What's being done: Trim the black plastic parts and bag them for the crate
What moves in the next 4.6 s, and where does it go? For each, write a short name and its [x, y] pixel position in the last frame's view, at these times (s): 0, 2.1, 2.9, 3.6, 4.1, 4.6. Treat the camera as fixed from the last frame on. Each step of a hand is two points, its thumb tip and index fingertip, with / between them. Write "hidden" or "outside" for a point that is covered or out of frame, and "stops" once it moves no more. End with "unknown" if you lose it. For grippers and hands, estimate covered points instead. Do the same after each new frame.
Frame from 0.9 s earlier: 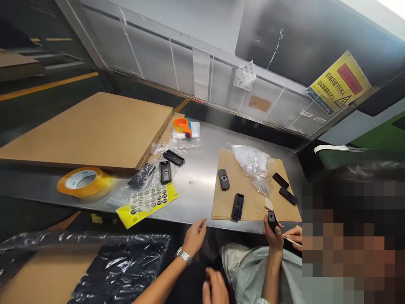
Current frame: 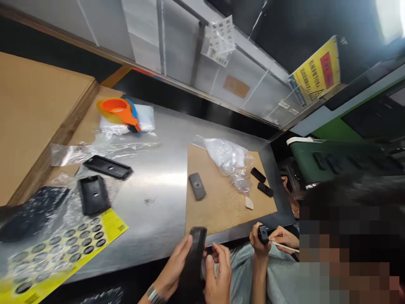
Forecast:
black plastic shell: [194, 262] [194, 274] [175, 275] [167, 266] [178, 240] [177, 238]
beige wedge-shaped pad: [249, 203] [249, 203] [249, 203] [249, 203] [248, 201] [189, 250]
left hand: [193, 239]/[203, 237] [187, 254]/[208, 284] [178, 247]/[190, 247] [174, 240]/[187, 260] [183, 251]/[184, 228] [186, 247]/[187, 225]
right hand: [209, 258]/[210, 242] [217, 243]/[211, 247] [195, 241]/[189, 239] [185, 243]/[184, 242] [245, 199]/[250, 197] [198, 250]/[194, 228]

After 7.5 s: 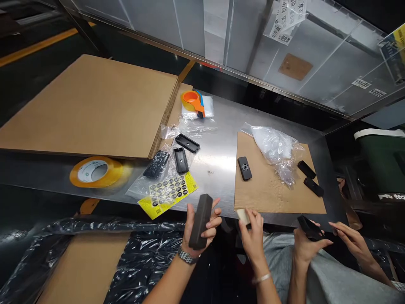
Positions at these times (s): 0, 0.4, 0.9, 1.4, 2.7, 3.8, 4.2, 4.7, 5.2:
black plastic shell: [201, 221] [209, 218] [221, 215] [227, 222] [228, 201] [227, 196] stops
black plastic shell: [310, 228] [310, 228] [310, 228] [310, 228] [310, 228] [292, 211] [276, 206] [265, 210] [265, 215]
beige wedge-shaped pad: [243, 216] [250, 196] stops
left hand: [195, 202]/[217, 200] [206, 202]/[224, 198] [217, 202]/[229, 198] [219, 204]/[240, 210] [230, 194]/[228, 191] [268, 214]/[271, 209] [248, 199]/[264, 199] [244, 201]/[258, 202] [245, 203]/[259, 205]
right hand: [244, 222]/[246, 209] [250, 196]/[254, 191] [241, 240]/[239, 236] [237, 245]/[235, 239] [245, 235]/[239, 231] [277, 223]/[285, 209] [280, 233]/[274, 223] [266, 234]/[261, 227] [257, 253]/[254, 239]

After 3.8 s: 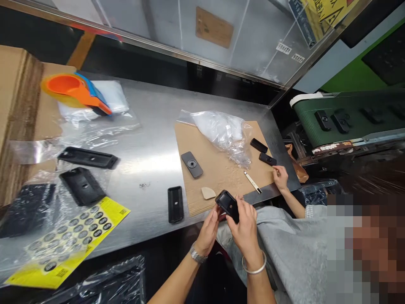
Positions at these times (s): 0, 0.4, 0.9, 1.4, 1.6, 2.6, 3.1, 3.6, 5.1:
black plastic shell: [228, 206] [183, 223] [167, 236] [161, 247] [161, 252] outside outside outside outside
left hand: [217, 211]/[224, 201] [184, 207]/[204, 198] [178, 212]/[198, 205] [176, 215]/[199, 209] [175, 218]/[199, 211] [198, 262]/[217, 261] [214, 302]/[225, 269] outside/[226, 276] outside
right hand: [229, 215]/[235, 197] [225, 231]/[221, 220] [208, 240]/[206, 232] [196, 273]/[190, 258] [191, 277]/[186, 265] [227, 243]/[223, 223] [239, 246]/[240, 222] [236, 242]/[235, 227] [249, 283]/[246, 256]

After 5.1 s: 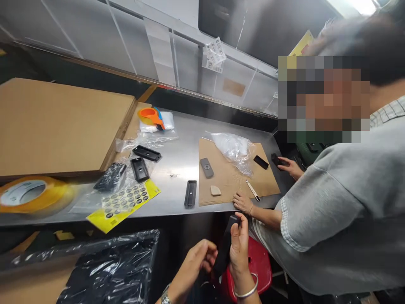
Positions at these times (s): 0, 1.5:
black plastic shell: [227, 245] [198, 198]
left hand: [210, 242]/[216, 253] [191, 190]/[208, 193]
right hand: [235, 224]/[236, 217] [234, 177]/[231, 177]

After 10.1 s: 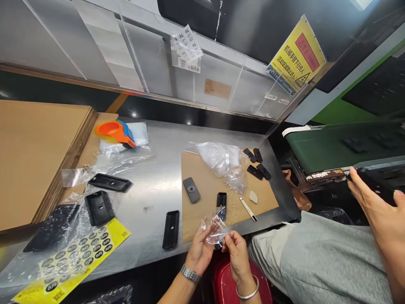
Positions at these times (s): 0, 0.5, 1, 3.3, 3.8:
small clear plastic bag: [215, 230] [211, 233] [212, 237] [194, 210] [197, 211]
left hand: [213, 225]/[208, 214] [207, 230]/[204, 218] [205, 223]/[205, 213] [187, 210]/[187, 207] [191, 217]/[193, 212]

